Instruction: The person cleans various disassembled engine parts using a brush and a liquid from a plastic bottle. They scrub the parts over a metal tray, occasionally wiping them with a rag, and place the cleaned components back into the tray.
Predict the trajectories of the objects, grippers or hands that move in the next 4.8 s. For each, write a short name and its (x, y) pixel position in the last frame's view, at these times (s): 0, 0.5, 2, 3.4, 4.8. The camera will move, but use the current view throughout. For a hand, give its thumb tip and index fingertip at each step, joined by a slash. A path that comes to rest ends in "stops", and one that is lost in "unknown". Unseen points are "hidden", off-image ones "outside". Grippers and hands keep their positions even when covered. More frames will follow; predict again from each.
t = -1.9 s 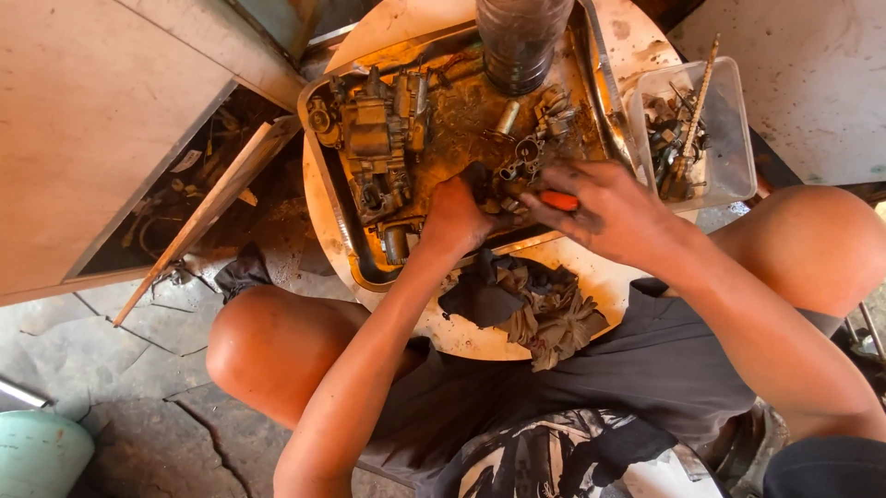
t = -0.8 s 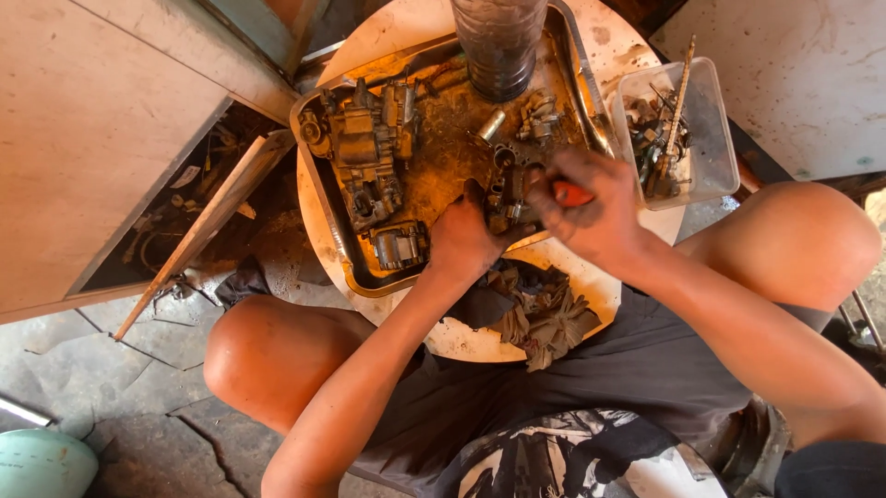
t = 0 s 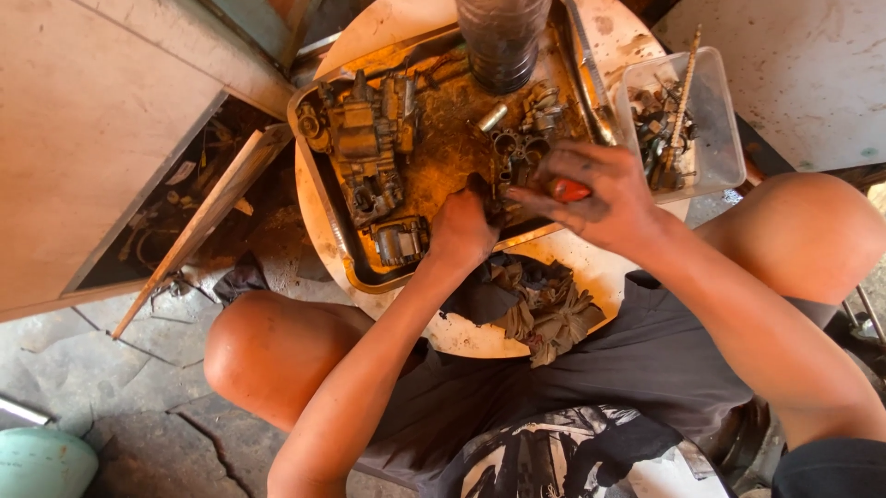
red-handled paintbrush: (545, 187) (530, 221) (548, 172) (572, 148) (622, 140)
left hand: (499, 227)/(477, 221) (495, 224)/(481, 227) (493, 232)/(477, 229) (489, 217)/(466, 224) (516, 210)/(489, 178)
right hand: (517, 180)/(534, 177) (543, 243)/(526, 223) (536, 182)/(541, 175) (564, 157)/(571, 154) (615, 144)/(611, 136)

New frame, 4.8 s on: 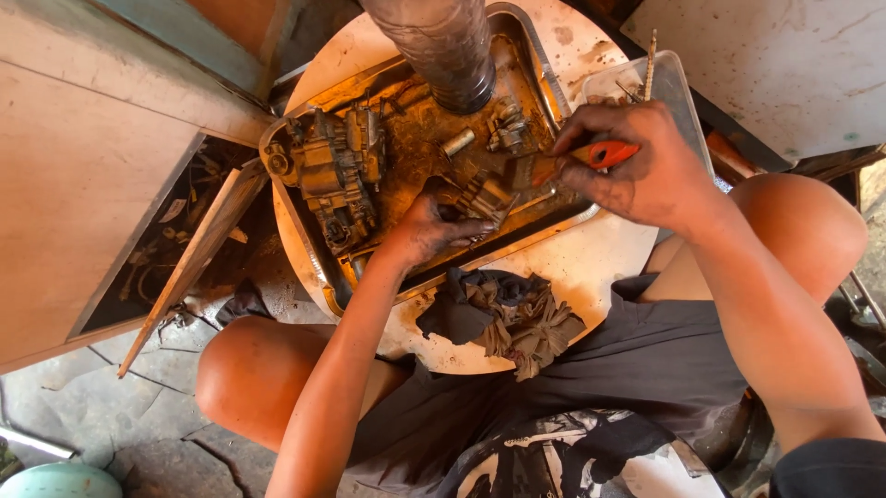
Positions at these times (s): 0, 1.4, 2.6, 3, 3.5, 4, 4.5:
red-handled paintbrush: (570, 162) (540, 142) (538, 172) (530, 186) (537, 199) (556, 172) (556, 175)
small metal engine housing with round bores: (482, 199) (478, 200) (467, 190) (475, 187) (484, 184) (475, 180) (473, 181)
left hand: (486, 229)/(462, 196) (493, 229)/(452, 183) (491, 202)/(455, 178) (496, 208)/(465, 183) (497, 209)/(467, 184) (495, 212)/(466, 181) (492, 201)/(460, 176)
right hand: (563, 167)/(560, 159) (539, 149)/(536, 142) (539, 180)/(525, 173) (527, 200)/(520, 199) (525, 202)/(532, 205) (546, 182)/(549, 184) (545, 174)/(538, 168)

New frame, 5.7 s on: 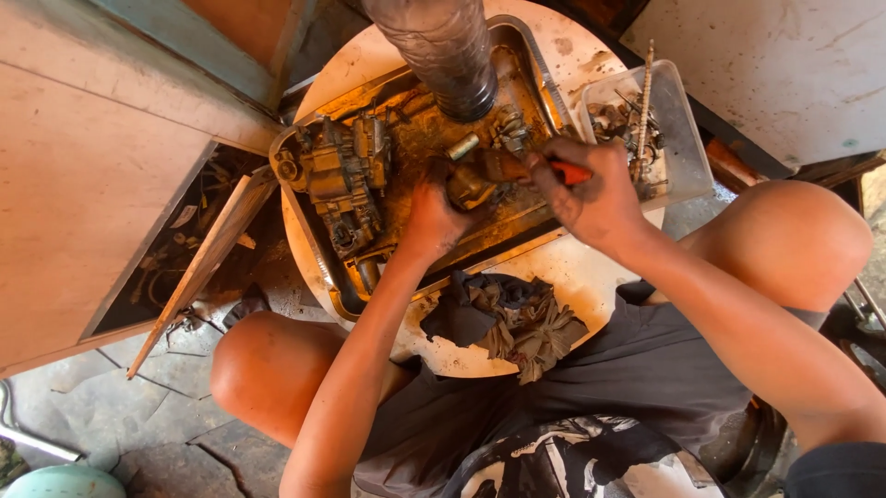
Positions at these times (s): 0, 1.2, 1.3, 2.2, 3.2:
red-handled paintbrush: (533, 167) (535, 203) (526, 231) (532, 159) (509, 170)
small metal engine housing with round bores: (471, 184) (470, 195) (468, 196) (459, 203) (459, 203)
left hand: (502, 204)/(470, 169) (447, 180)/(454, 187) (445, 178)/(448, 183) (400, 195)/(434, 221) (379, 214)/(391, 217)
right hand: (535, 166)/(533, 177) (528, 200)/(533, 226) (524, 210)/(525, 233) (528, 167)/(536, 154) (506, 169)/(511, 166)

